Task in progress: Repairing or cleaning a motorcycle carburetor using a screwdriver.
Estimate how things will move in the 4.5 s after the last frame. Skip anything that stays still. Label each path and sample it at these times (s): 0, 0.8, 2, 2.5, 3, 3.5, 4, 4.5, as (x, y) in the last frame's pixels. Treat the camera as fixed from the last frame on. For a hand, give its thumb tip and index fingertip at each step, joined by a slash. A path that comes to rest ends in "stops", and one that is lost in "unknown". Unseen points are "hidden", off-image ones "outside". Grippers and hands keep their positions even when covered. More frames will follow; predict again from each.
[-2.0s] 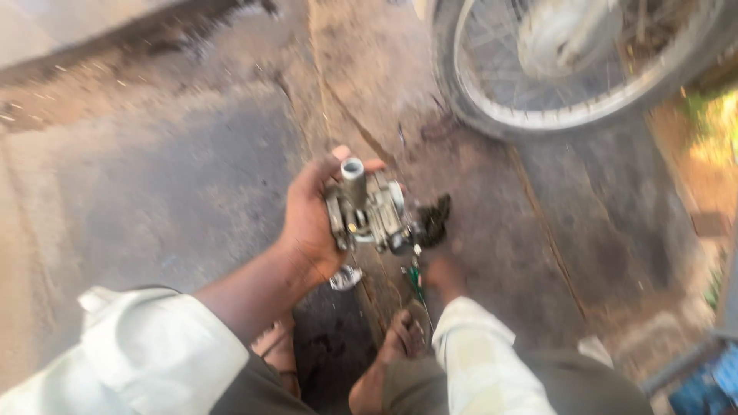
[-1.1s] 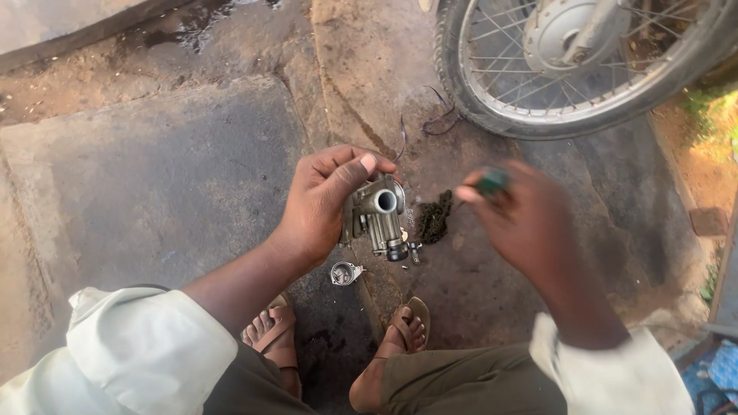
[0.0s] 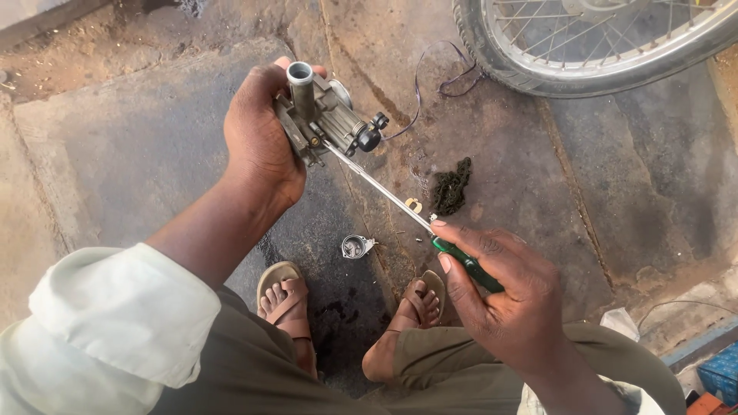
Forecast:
metal carburetor body: (323, 116) (331, 118) (321, 119) (317, 115) (338, 131) (361, 148) (376, 142) (371, 160)
green-handled screwdriver: (429, 231) (437, 225) (445, 215) (444, 222) (413, 253) (464, 248) (479, 250) (472, 252)
left hand: (281, 74)/(300, 67) (289, 83)/(320, 66) (274, 93)/(296, 81) (261, 85)/(304, 51) (299, 99)/(336, 77) (324, 135)/(367, 76) (339, 128)/(380, 72) (345, 145)/(379, 100)
right hand: (445, 256)/(442, 223) (470, 243)/(454, 215) (505, 241)/(475, 226) (479, 261)/(475, 228) (427, 292)/(420, 271) (522, 261)/(483, 264) (525, 277)/(502, 255) (509, 266)/(480, 258)

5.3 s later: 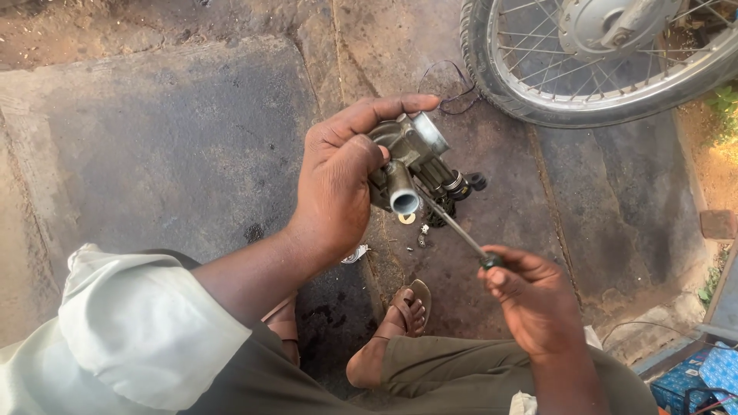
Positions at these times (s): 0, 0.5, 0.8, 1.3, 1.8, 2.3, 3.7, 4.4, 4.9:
metal carburetor body: (413, 165) (389, 139) (393, 144) (375, 135) (376, 135) (373, 136) (389, 115) (397, 116) (398, 116)
green-handled screwdriver: (473, 246) (465, 242) (488, 242) (489, 232) (483, 228) (493, 226) (488, 221) (499, 231) (490, 240)
left hand: (374, 158)/(427, 110) (357, 116)/(390, 80) (364, 122)/(395, 86) (346, 114)/(371, 90) (347, 110)/(374, 79) (347, 113)/(375, 79) (358, 100)/(396, 68) (397, 143)/(406, 62) (398, 142)/(408, 67)
right hand: (496, 275)/(489, 257) (510, 269)/(487, 254) (506, 274)/(520, 243) (549, 267)/(534, 253) (542, 260)/(526, 248) (550, 257)/(534, 242) (549, 248)/(522, 245) (529, 268)/(539, 249) (543, 273)/(521, 247)

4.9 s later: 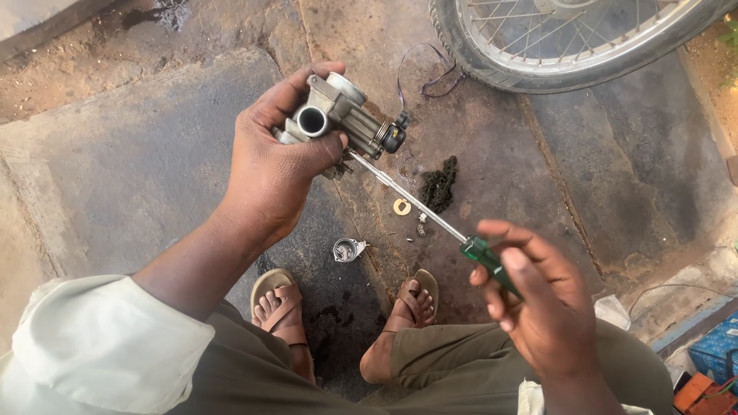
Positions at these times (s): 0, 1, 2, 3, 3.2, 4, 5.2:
metal carburetor body: (339, 121) (345, 124) (369, 165) (378, 180) (379, 181) (377, 189) (398, 201)
green-handled screwdriver: (455, 234) (469, 219) (422, 259) (431, 263) (428, 261) (435, 243) (452, 277)
left hand: (344, 147)/(340, 72) (346, 144)/(341, 83) (377, 151)/(382, 115) (396, 177)/(385, 143) (396, 179)/(384, 143) (373, 148)/(388, 161) (400, 192)/(407, 166)
right hand: (510, 263)/(488, 238) (527, 246)/(539, 210) (426, 272)/(405, 278) (413, 263)/(412, 266) (412, 259)/(414, 268) (415, 256)/(416, 249) (417, 251)/(413, 225)

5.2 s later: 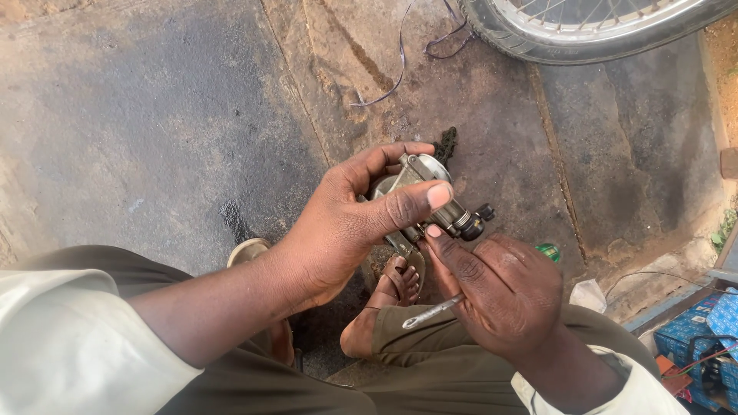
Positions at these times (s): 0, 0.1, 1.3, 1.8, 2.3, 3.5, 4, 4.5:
metal carburetor body: (421, 198) (420, 200) (388, 188) (347, 143) (357, 145) (293, 126) (306, 160) (330, 188)
green-handled screwdriver: (479, 288) (484, 294) (525, 174) (456, 197) (430, 237) (482, 129) (371, 206) (406, 185)
small brass screw: (421, 229) (424, 232) (486, 128) (434, 167) (417, 208) hidden hidden hidden
left hand: (430, 191)/(430, 154) (427, 189)/(431, 155) (339, 109)/(402, 145) (282, 82)/(354, 105) (301, 81)/(359, 115) (226, 68)/(332, 88) (241, 106)/(347, 111) (283, 130)/(377, 141)
right hand: (436, 254)/(437, 228) (439, 258)/(442, 234) (490, 142)/(495, 131) (436, 174)/(438, 169) (418, 210)/(422, 206) (475, 134)/(454, 131) (371, 252)/(366, 234) (400, 193)/(394, 194)

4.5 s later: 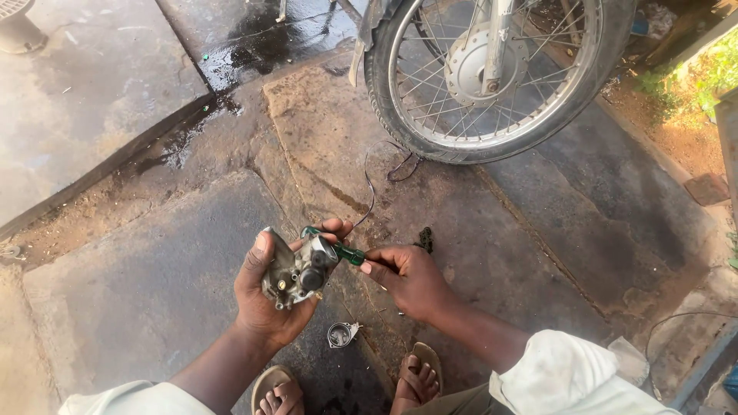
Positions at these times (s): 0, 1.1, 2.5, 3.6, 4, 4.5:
metal carburetor body: (299, 270) (218, 233) (257, 245) (294, 249) (313, 224) (270, 224)
green-handled screwdriver: (360, 261) (404, 272) (348, 286) (429, 212) (413, 218) (423, 210)
left hand: (261, 237)/(329, 234) (145, 203)/(256, 195) (204, 218)/(289, 209) (239, 221)/(306, 216) (278, 222)/(318, 199) (213, 191)/(277, 183)
right hand: (362, 270)/(361, 272) (427, 269)/(411, 268) (356, 316)/(355, 291) (466, 203)/(457, 222) (416, 239)/(399, 217) (450, 228)/(455, 211)

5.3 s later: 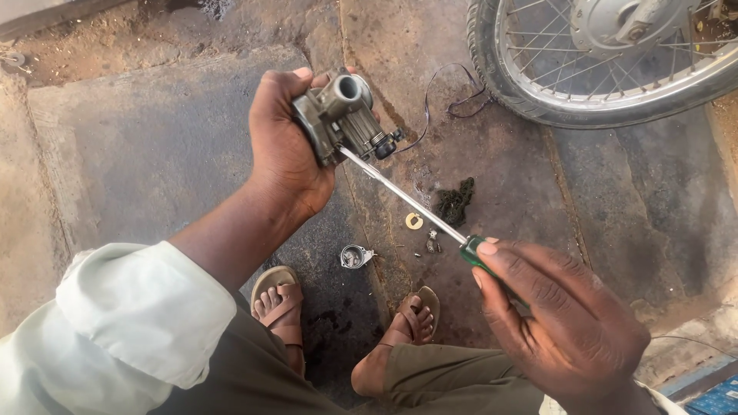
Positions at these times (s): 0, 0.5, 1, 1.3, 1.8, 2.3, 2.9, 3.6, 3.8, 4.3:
metal carburetor body: (343, 120) (359, 140) (360, 140) (354, 137) (360, 139) (357, 140) (357, 141) (365, 147) (380, 179) (419, 221)
green-handled screwdriver: (455, 236) (484, 226) (482, 224) (480, 216) (491, 210) (482, 211) (483, 222) (572, 242) (567, 288) (498, 284)
left hand: (302, 77)/(334, 73) (327, 82)/(362, 103) (328, 86)/(361, 107) (321, 86)/(354, 107) (328, 87)/(353, 111) (322, 91)/(351, 113) (325, 91)/(359, 109) (330, 95)/(358, 113) (348, 133)/(392, 143) (380, 183)/(429, 185)
right hand: (484, 278)/(492, 247) (551, 261)/(572, 242) (539, 259)/(554, 231) (551, 251)/(556, 214) (534, 248)/(576, 206) (514, 248)/(530, 233) (523, 261)/(570, 208) (601, 273)/(670, 199) (505, 279)/(520, 248) (423, 262)/(438, 241)

